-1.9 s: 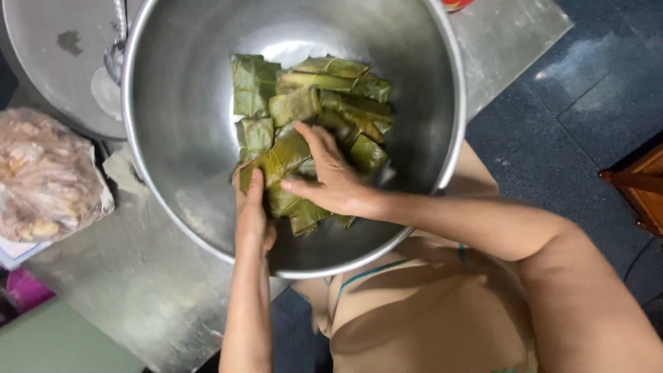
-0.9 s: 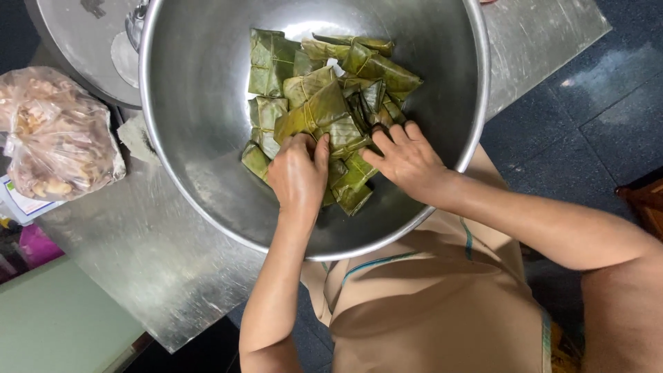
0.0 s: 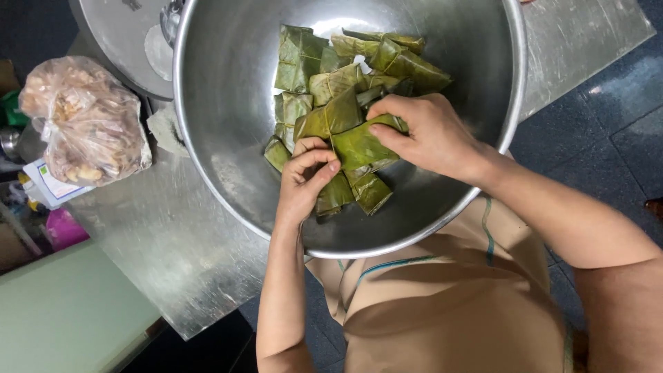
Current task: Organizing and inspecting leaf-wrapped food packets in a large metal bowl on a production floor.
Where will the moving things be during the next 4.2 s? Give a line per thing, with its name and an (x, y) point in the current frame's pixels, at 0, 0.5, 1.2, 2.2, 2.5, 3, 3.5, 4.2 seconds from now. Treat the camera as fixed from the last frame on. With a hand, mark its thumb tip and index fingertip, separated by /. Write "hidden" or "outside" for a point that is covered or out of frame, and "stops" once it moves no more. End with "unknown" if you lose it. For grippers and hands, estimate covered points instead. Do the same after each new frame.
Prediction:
large bundle of leaf-wrapped packets: (334, 122) (331, 133) (342, 131) (344, 160) (346, 152) stops
bright green leaf-wrapped packet: (369, 143) (345, 156) (348, 147) hidden hidden hidden hidden hidden
left hand: (338, 163)/(336, 162) (337, 168)/(336, 163) (311, 129)/(300, 117) (283, 126)/(309, 107) (279, 121)/(302, 99) (287, 109)/(308, 89) (293, 107)/(310, 86) (302, 111)/(317, 89)
right hand: (374, 128)/(366, 116) (349, 155)/(346, 150) (355, 114)/(359, 75) (349, 203)/(338, 149) (411, 195)/(378, 71) (388, 163)/(368, 139) (380, 149)/(362, 130) (384, 159)/(375, 129)

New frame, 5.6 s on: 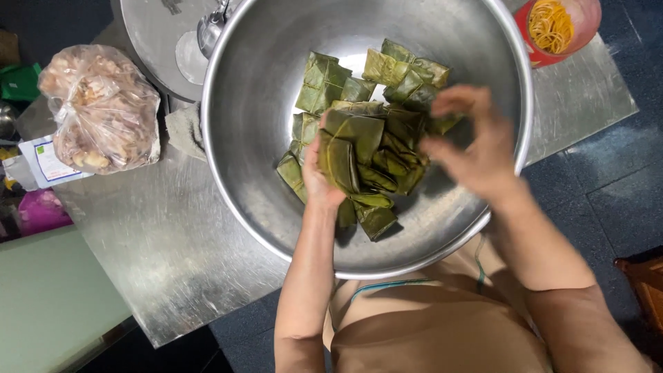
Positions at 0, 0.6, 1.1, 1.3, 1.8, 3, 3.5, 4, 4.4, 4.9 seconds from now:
large bundle of leaf-wrapped packets: (368, 153) (348, 162) (340, 156) (341, 158) (344, 159) (346, 162) (315, 165) (340, 161) (337, 163) (345, 165)
dark green leaf-wrapped packet: hidden (431, 98) (406, 148) (399, 157) (374, 176) (347, 173) hidden hidden hidden hidden
left hand: (317, 129)/(336, 114) (310, 164)/(310, 151) (351, 177)/(345, 178) (349, 182)/(349, 185) (341, 183)/(341, 182) (296, 151)/(283, 137) (265, 162)/(297, 143) (294, 141)/(340, 111) (308, 127)/(362, 120) (321, 108)/(363, 109)
right hand: (417, 138)/(442, 100) (423, 115)/(442, 101) (413, 166)/(405, 128) (409, 167)/(402, 140) (379, 175)/(370, 152) (372, 146)/(389, 114) (297, 221)/(291, 144) (334, 210)/(300, 143) (326, 249)/(274, 157) (395, 117)/(383, 104)

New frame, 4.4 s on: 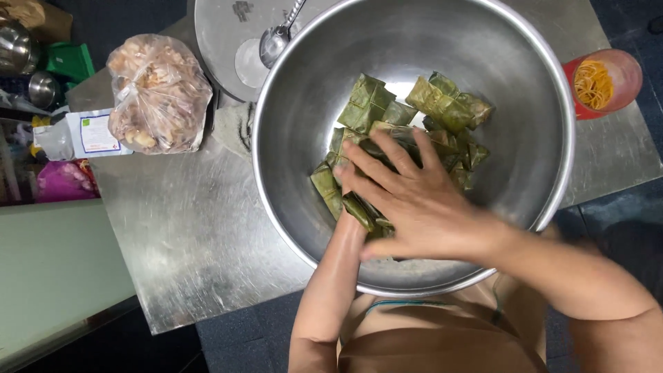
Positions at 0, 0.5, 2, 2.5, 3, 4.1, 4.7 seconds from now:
large bundle of leaf-wrapped packets: (381, 181) (380, 185) (391, 199) (396, 195) (404, 186) (281, 293) (176, 280)
left hand: (354, 145)/(406, 146) (366, 129)/(406, 136) (354, 166)/(380, 140) (359, 162)/(379, 140) (362, 164)/(382, 158) (287, 328)/(233, 259) (190, 269)/(156, 317)
right hand: (360, 261)/(334, 166) (442, 148)/(432, 134) (427, 211)/(403, 188) (409, 215)/(402, 182) (407, 202)/(419, 171) (339, 327)/(305, 232) (475, 181)/(487, 146)

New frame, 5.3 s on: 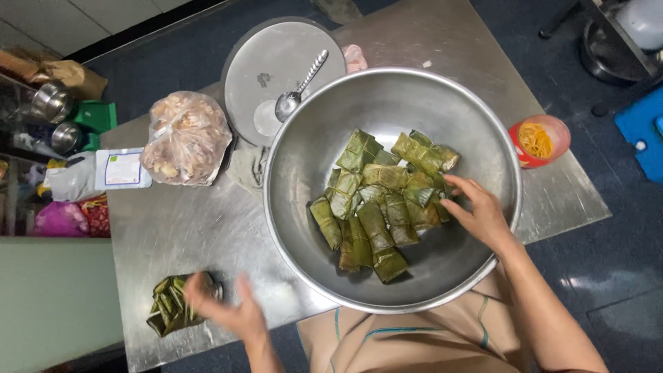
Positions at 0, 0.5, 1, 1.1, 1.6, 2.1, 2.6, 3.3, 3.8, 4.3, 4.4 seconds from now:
small stack of leaf-wrapped packets: (345, 192) (345, 185) (348, 182) (346, 176) (325, 167) (387, 210) (389, 213) (388, 213) (382, 211) (383, 211) (373, 202)
narrow leaf-wrapped packet: (325, 223) (325, 223) (325, 223) (325, 223) (325, 223) (325, 223) (314, 193) (361, 206) (363, 203) (362, 205) (347, 195)
green leaf-wrapped packet: hidden hidden (404, 177) (412, 166) (372, 174) (412, 183) (414, 211) (406, 210) (402, 216) (413, 209) (435, 199)
left hand: (240, 270)/(197, 273) (349, 204)/(325, 184) (353, 197)/(332, 186) (353, 191)/(330, 179) (331, 175)/(314, 162) (384, 218)/(369, 215) (319, 204)/(300, 181) (380, 229)/(367, 211) (381, 216)/(364, 206) (382, 224)/(371, 204) (374, 212)/(359, 195)
right hand: (445, 203)/(444, 177) (403, 205)/(400, 161) (409, 191)/(401, 167) (418, 178)/(413, 157) (373, 197)/(374, 160) (412, 210)/(417, 182) (419, 161)/(423, 145) (407, 223)/(416, 209) (395, 227)/(404, 183) (398, 225)/(410, 191) (407, 197)/(419, 183)

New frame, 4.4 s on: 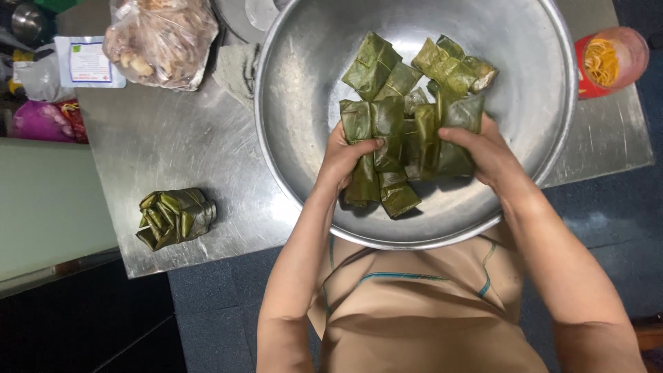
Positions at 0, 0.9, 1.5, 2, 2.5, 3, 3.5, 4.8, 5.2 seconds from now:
small stack of leaf-wrapped packets: (383, 133) (393, 149) (395, 162) (401, 172) (376, 172) (369, 170) (395, 187) (373, 174) (374, 167)
green leaf-wrapped packet: (458, 135) (417, 141) (416, 164) (421, 174) (442, 159) (453, 136) stops
left hand: (383, 145)/(369, 123) (356, 125)/(388, 120) (359, 162)/(399, 105) (359, 155)/(382, 172) (395, 172)/(378, 153) (366, 170)/(362, 143) (387, 161)/(397, 158) (363, 164)/(374, 129) (373, 157)/(361, 142)
right hand: (426, 130)/(442, 114) (397, 139)/(406, 107) (393, 206)/(424, 110) (397, 199)/(426, 127) (451, 165)/(416, 148) (427, 158)/(430, 119) (404, 173)/(406, 161) (386, 192)/(396, 172) (379, 189)/(394, 174)

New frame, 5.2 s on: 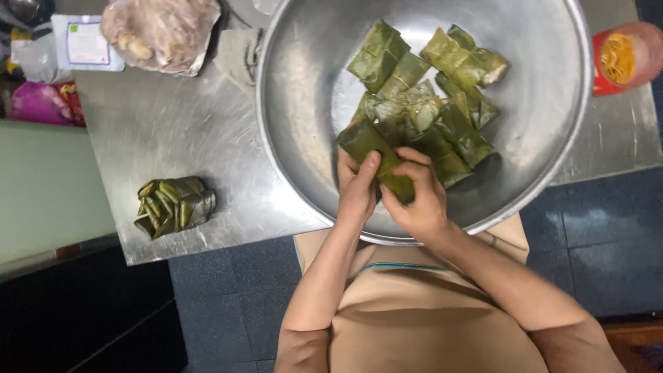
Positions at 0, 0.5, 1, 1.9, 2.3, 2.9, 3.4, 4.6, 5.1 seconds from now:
small stack of leaf-wrapped packets: (377, 162) (353, 166) (374, 170) (371, 177) (380, 172) (346, 175) (334, 159) (384, 176) (362, 173)
green leaf-wrapped packet: (464, 137) (464, 137) (464, 137) (458, 122) (405, 150) (361, 163) (352, 142) (404, 166) (383, 162)
left hand: (377, 151)/(366, 135) (367, 163)/(362, 129) (367, 145)/(379, 130) (348, 191)/(385, 133) (358, 189)/(393, 124) (318, 194)/(357, 127) (310, 157)/(338, 130) (364, 179)/(411, 132) (341, 176)/(377, 135)
right hand: (382, 184)/(398, 170) (427, 175)/(432, 130) (389, 201)/(416, 126) (455, 155)/(463, 103) (402, 175)/(419, 138) (466, 106)/(467, 95) (649, 35)/(644, 25) (512, 119)/(521, 96) outside/(660, 27)

